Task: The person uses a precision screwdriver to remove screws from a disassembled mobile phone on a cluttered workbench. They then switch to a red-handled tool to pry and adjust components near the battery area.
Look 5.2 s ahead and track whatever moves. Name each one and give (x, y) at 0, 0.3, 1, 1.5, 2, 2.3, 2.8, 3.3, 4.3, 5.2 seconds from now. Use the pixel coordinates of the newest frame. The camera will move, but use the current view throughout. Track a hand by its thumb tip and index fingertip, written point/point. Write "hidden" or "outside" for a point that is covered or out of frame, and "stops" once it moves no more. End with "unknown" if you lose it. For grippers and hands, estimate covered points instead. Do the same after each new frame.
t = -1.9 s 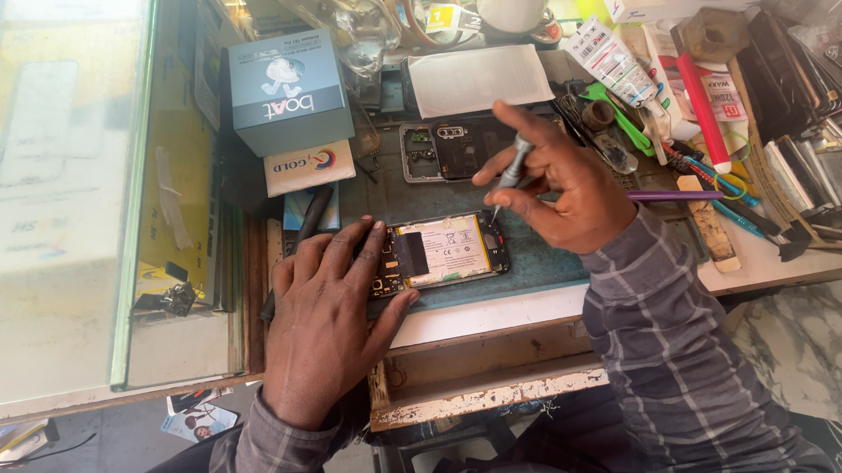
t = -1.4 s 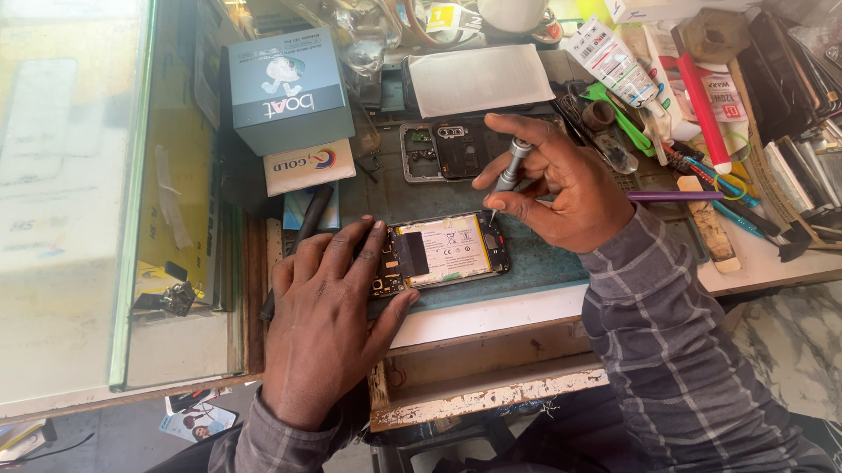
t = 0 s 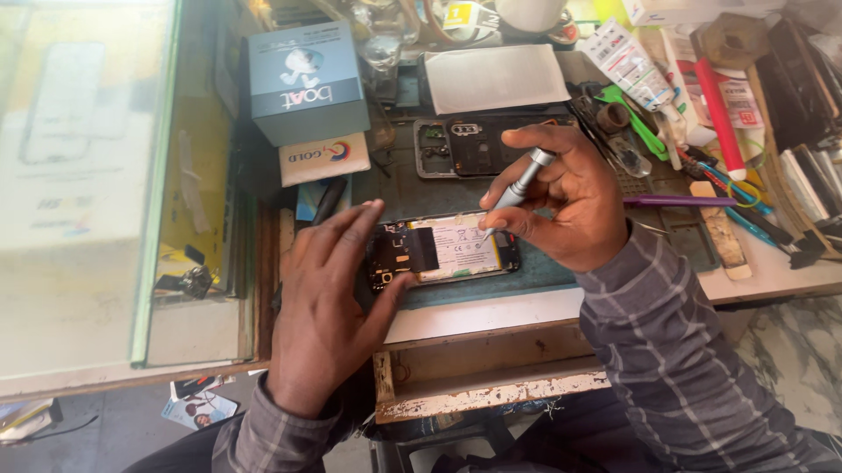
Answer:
silver precision screwdriver: (518, 188) (498, 193) (475, 216) (463, 228) (464, 227) (465, 226) (465, 225) (467, 224) (466, 238) (468, 231)
left hand: (408, 280)/(373, 198) (419, 291)/(351, 203) (395, 282)/(391, 234) (401, 283)/(405, 265) (401, 284)/(399, 270) (399, 282)/(400, 267) (399, 285)/(403, 269) (400, 290)/(401, 275) (404, 286)/(395, 279) (398, 286)/(393, 278)
right hand: (496, 222)/(508, 135) (477, 222)/(494, 138) (470, 238)/(488, 179) (462, 248)/(477, 193) (461, 246)/(478, 191) (460, 249)/(477, 192) (459, 247)/(476, 190) (462, 245)/(479, 192) (459, 261)/(485, 213) (463, 251)/(488, 192)

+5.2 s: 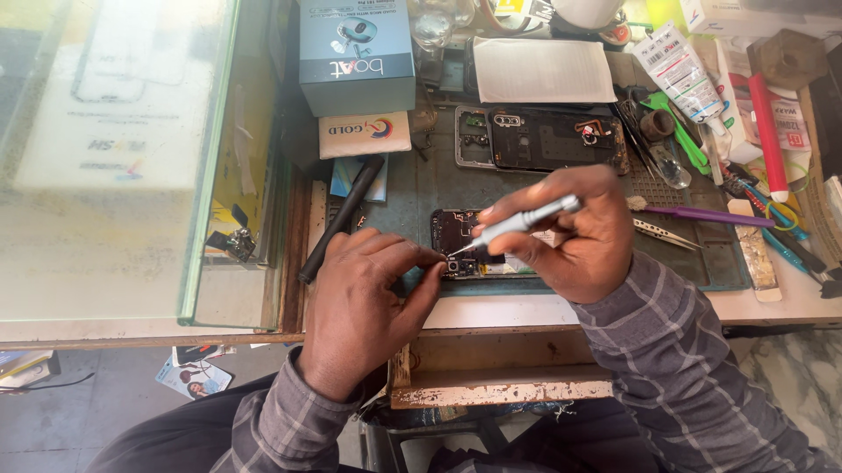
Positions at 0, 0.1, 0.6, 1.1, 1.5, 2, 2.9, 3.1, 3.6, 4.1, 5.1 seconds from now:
silver precision screwdriver: (516, 226) (522, 213) (481, 224) (457, 217) (455, 225) (462, 222) (463, 221) (459, 222) (517, 192) (503, 215) (497, 219)
left hand: (436, 273)/(431, 265) (434, 273)/(428, 268) (432, 278)/(430, 267) (434, 279)/(429, 268) (434, 279)/(427, 269) (408, 250)/(407, 240) (419, 252)/(414, 244) (420, 256)/(415, 246) (425, 260)/(417, 253) (427, 259)/(431, 250) (426, 253)/(424, 251)
right hand: (507, 246)/(542, 190) (507, 235)/(546, 172) (466, 247)/(480, 193) (451, 241)/(437, 170) (448, 244)/(433, 188) (447, 245)/(440, 180) (453, 245)/(444, 182) (452, 244)/(446, 181) (501, 211)/(542, 141) (498, 236)/(525, 174) (492, 236)/(522, 190)

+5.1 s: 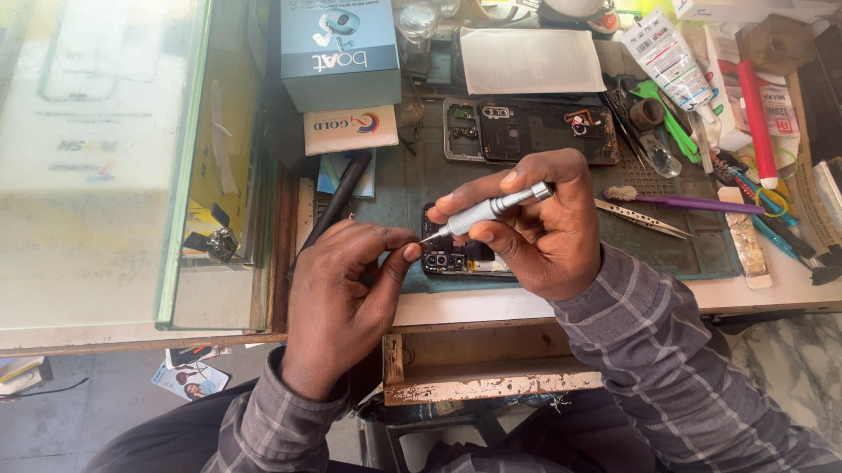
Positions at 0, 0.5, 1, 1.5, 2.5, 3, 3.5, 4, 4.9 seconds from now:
silver precision screwdriver: (487, 212) (489, 210) (487, 211) (487, 213) (512, 193) (510, 201) (528, 188) (531, 193) (491, 243)
left hand: (416, 249)/(414, 246) (415, 246)/(413, 244) (414, 246)/(412, 244) (414, 250)/(414, 246) (440, 290)/(381, 148) (436, 293)/(376, 149) (410, 294)/(392, 158) stops
right hand: (482, 230)/(511, 181) (483, 229)/(514, 182) (482, 230)/(512, 182) (481, 230)/(511, 185) (497, 213)/(536, 148) (492, 217)/(535, 159) (506, 203)/(553, 144) (510, 206)/(555, 146) (482, 262)/(498, 203)

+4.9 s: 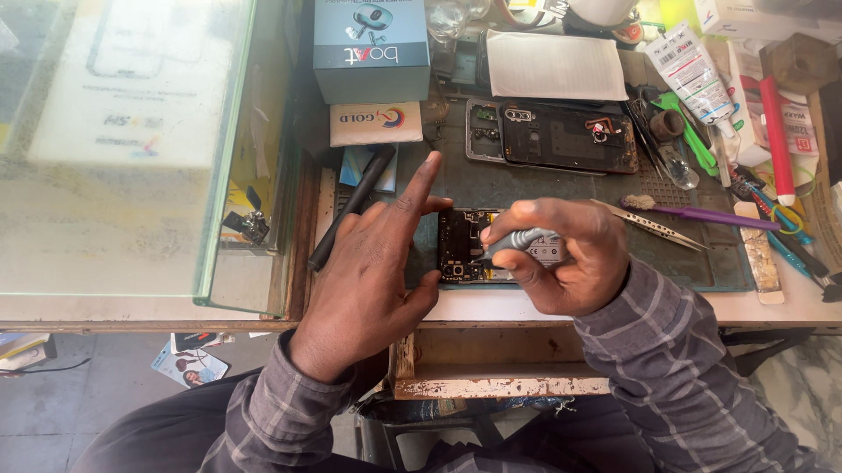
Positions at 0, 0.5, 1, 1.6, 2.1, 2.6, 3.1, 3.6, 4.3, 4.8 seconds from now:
silver precision screwdriver: (513, 242) (488, 258) (481, 269) (480, 259) (474, 256) (472, 261) (485, 252) (666, 143) (596, 181) (599, 180)
left hand: (427, 283)/(423, 153) (425, 284)/(425, 156) (425, 283)/(426, 155) (424, 280)/(440, 167) (423, 282)/(437, 168) (421, 285)/(439, 168) (415, 273)/(447, 185) (455, 279)/(448, 186) (435, 256)/(431, 175) (439, 259)/(431, 178)
right hand: (501, 261)/(524, 203) (473, 282)/(484, 230) (468, 300)/(470, 240) (468, 286)/(459, 223) (470, 282)/(464, 224) (464, 288)/(451, 233) (468, 279)/(475, 220) (640, 141)/(700, 88) (572, 194)/(598, 135) (573, 190)/(601, 130)

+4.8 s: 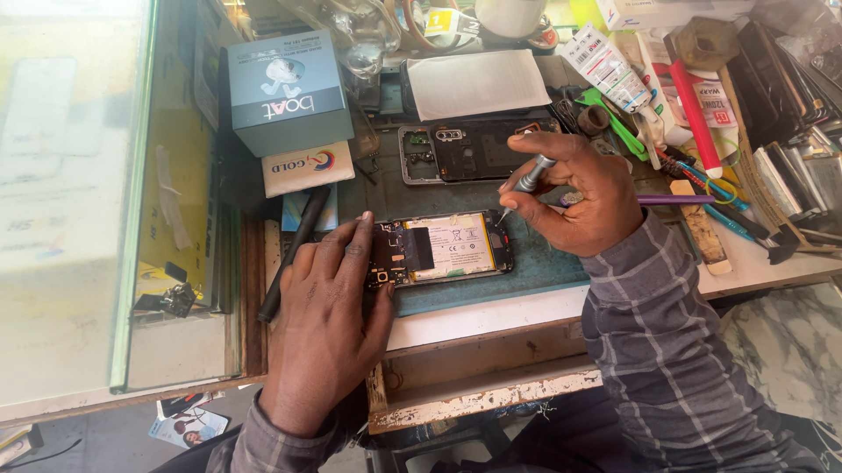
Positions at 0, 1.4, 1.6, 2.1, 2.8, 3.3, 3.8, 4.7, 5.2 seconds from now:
silver precision screwdriver: (528, 183) (520, 185) (520, 184) (528, 176) (567, 120) (554, 149) (523, 184) (504, 202) (515, 190)
right hand: (507, 196)/(516, 135) (532, 195)/(499, 142) (516, 200)/(501, 143) (522, 190)/(521, 117) (558, 119)/(562, 110) (538, 167)/(568, 102) (503, 204)/(506, 140) (484, 218)/(472, 178) (522, 199)/(493, 154)

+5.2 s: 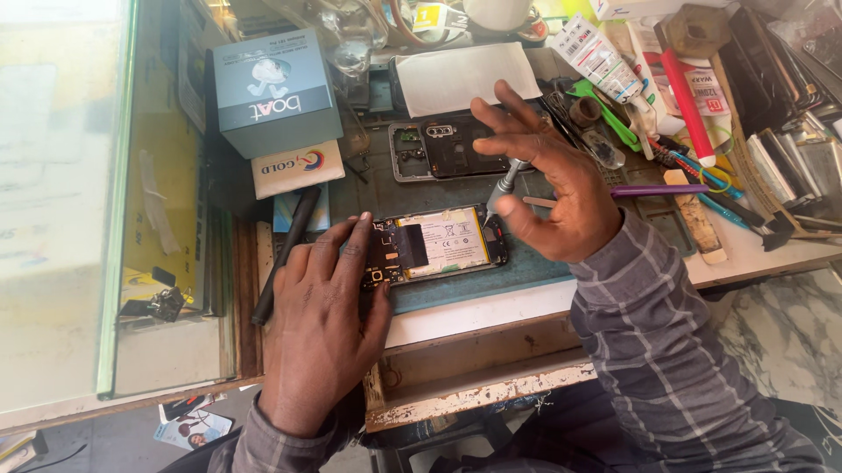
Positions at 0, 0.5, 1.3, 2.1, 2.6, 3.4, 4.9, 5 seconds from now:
silver precision screwdriver: (504, 187) (504, 188) (505, 187) (536, 140) (554, 122) (518, 175) (523, 187) (520, 185)
right hand: (512, 196)/(480, 151) (518, 192)/(483, 155) (513, 187)/(483, 147) (516, 153)/(536, 97) (545, 115)/(549, 112) (498, 197)/(502, 177) (505, 203)/(499, 145) (508, 196)/(496, 138)

